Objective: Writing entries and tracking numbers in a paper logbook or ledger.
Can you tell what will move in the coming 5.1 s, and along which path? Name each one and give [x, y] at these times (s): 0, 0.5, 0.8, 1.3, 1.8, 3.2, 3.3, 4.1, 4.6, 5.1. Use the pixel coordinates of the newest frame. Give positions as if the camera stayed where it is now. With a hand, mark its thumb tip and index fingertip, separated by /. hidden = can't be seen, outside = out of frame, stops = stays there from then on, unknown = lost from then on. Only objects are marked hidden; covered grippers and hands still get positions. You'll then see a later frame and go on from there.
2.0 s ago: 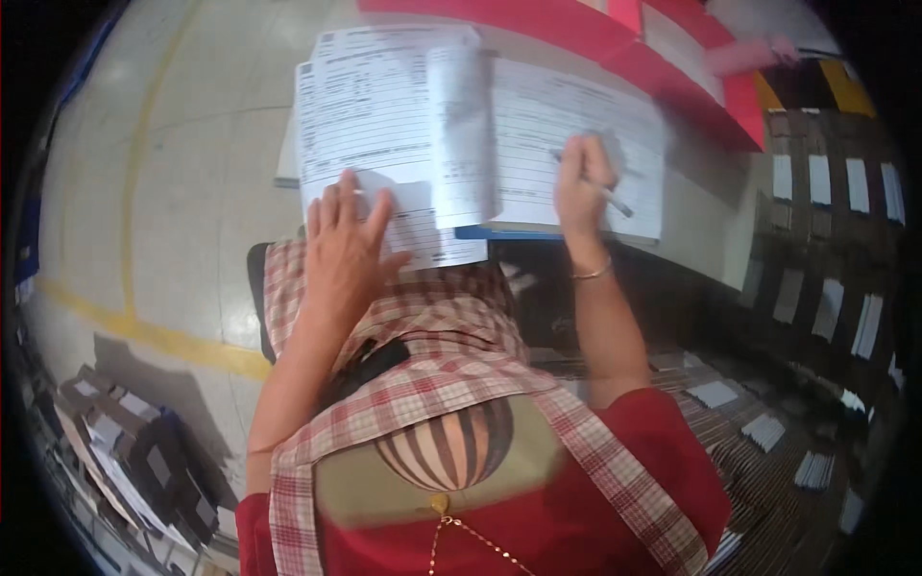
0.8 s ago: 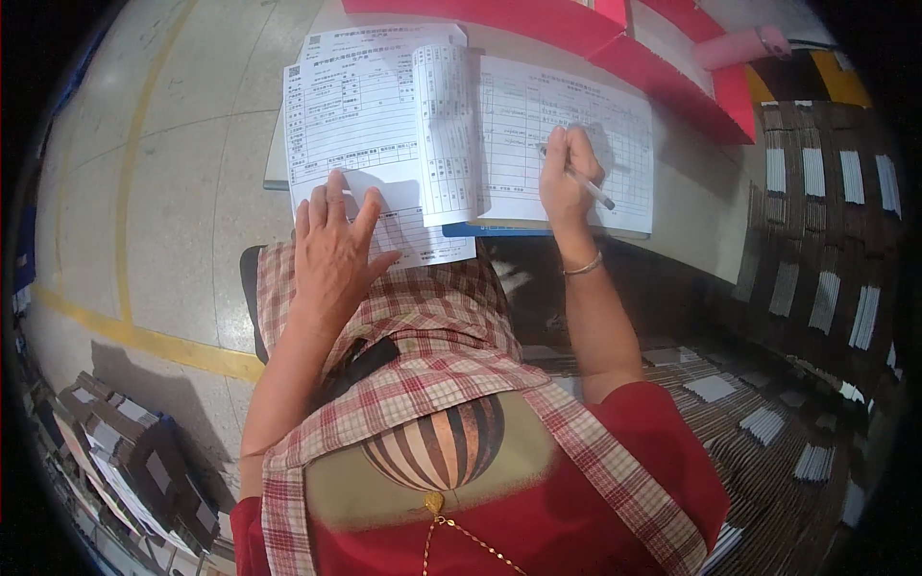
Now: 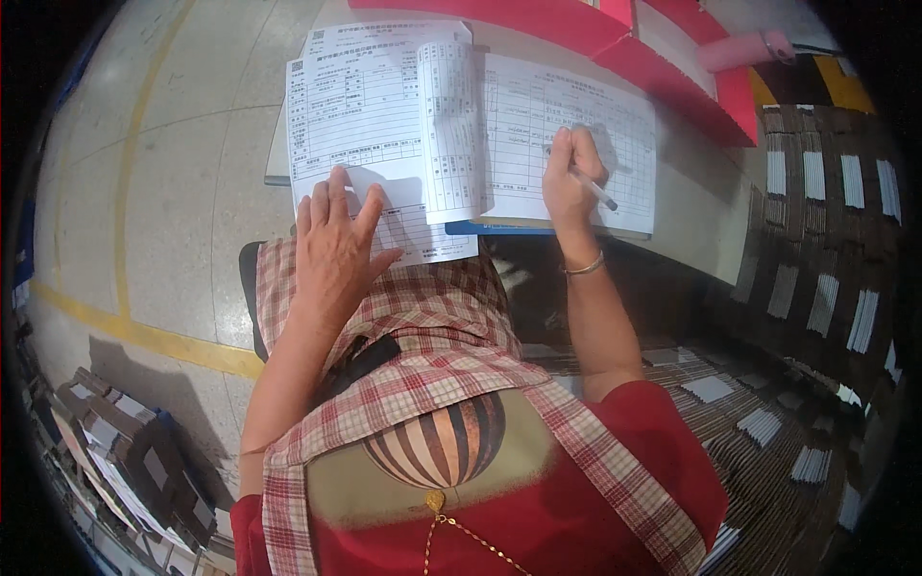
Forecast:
gray ballpoint pen: [582, 177] [591, 165] [617, 172] [603, 171] [595, 179] stops
right hand: [561, 130]/[564, 154] [578, 131]/[572, 151] [589, 134]/[585, 158] [587, 129]/[575, 155] [578, 130]/[571, 152] [568, 128]/[569, 151] [570, 128]/[571, 151] stops

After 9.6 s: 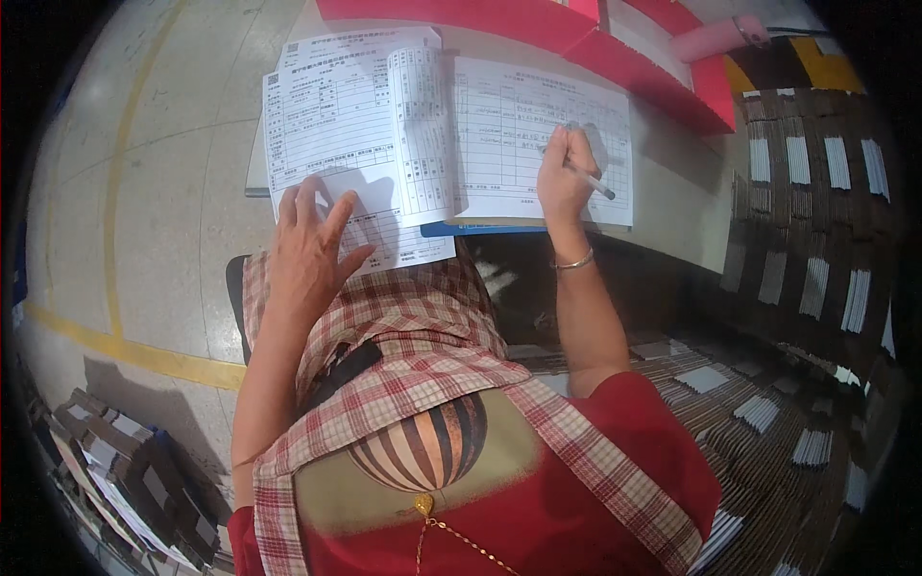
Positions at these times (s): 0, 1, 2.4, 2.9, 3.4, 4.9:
gray ballpoint pen: [578, 171] [607, 173] [611, 171] [606, 178] [604, 178] [578, 178]
left hand: [357, 246]/[349, 195] [363, 233]/[349, 179] [385, 172]/[359, 118] [384, 171]/[359, 120] [381, 174]/[358, 119] [377, 168]/[339, 112]
right hand: [557, 130]/[558, 151] [605, 139]/[595, 154] [587, 131]/[580, 157] [586, 138]/[581, 165] [582, 137]/[577, 165] [556, 132]/[558, 156]

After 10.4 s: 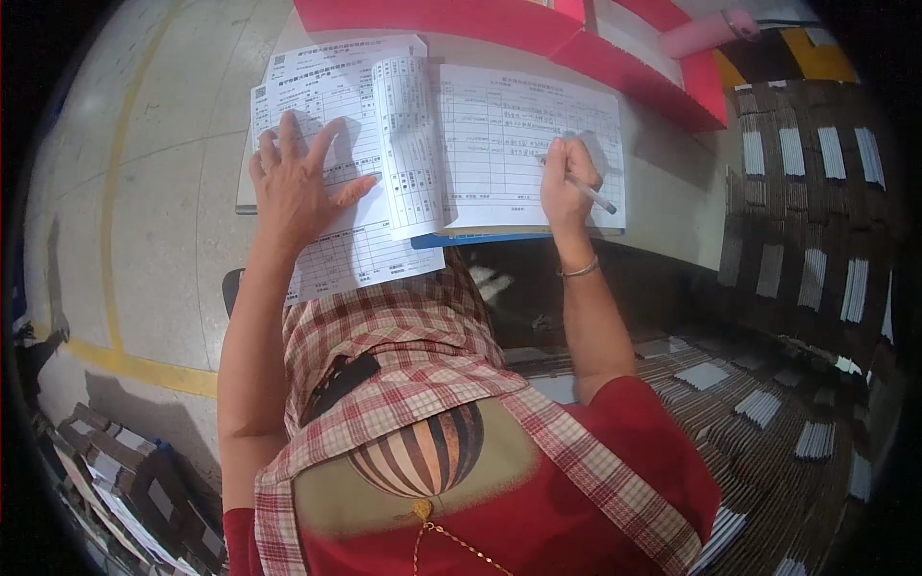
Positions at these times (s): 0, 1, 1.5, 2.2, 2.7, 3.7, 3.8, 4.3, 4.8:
gray ballpoint pen: [578, 184] [615, 174] [590, 182] [581, 186] [581, 185] [580, 186] [581, 184] [610, 186] [598, 184]
right hand: [555, 141]/[560, 163] [584, 138]/[580, 159] [572, 140]/[569, 167] [559, 140]/[562, 163] [558, 141]/[562, 164] [558, 143]/[563, 164] [559, 143]/[563, 164] [591, 144]/[583, 167] [578, 144]/[574, 165]

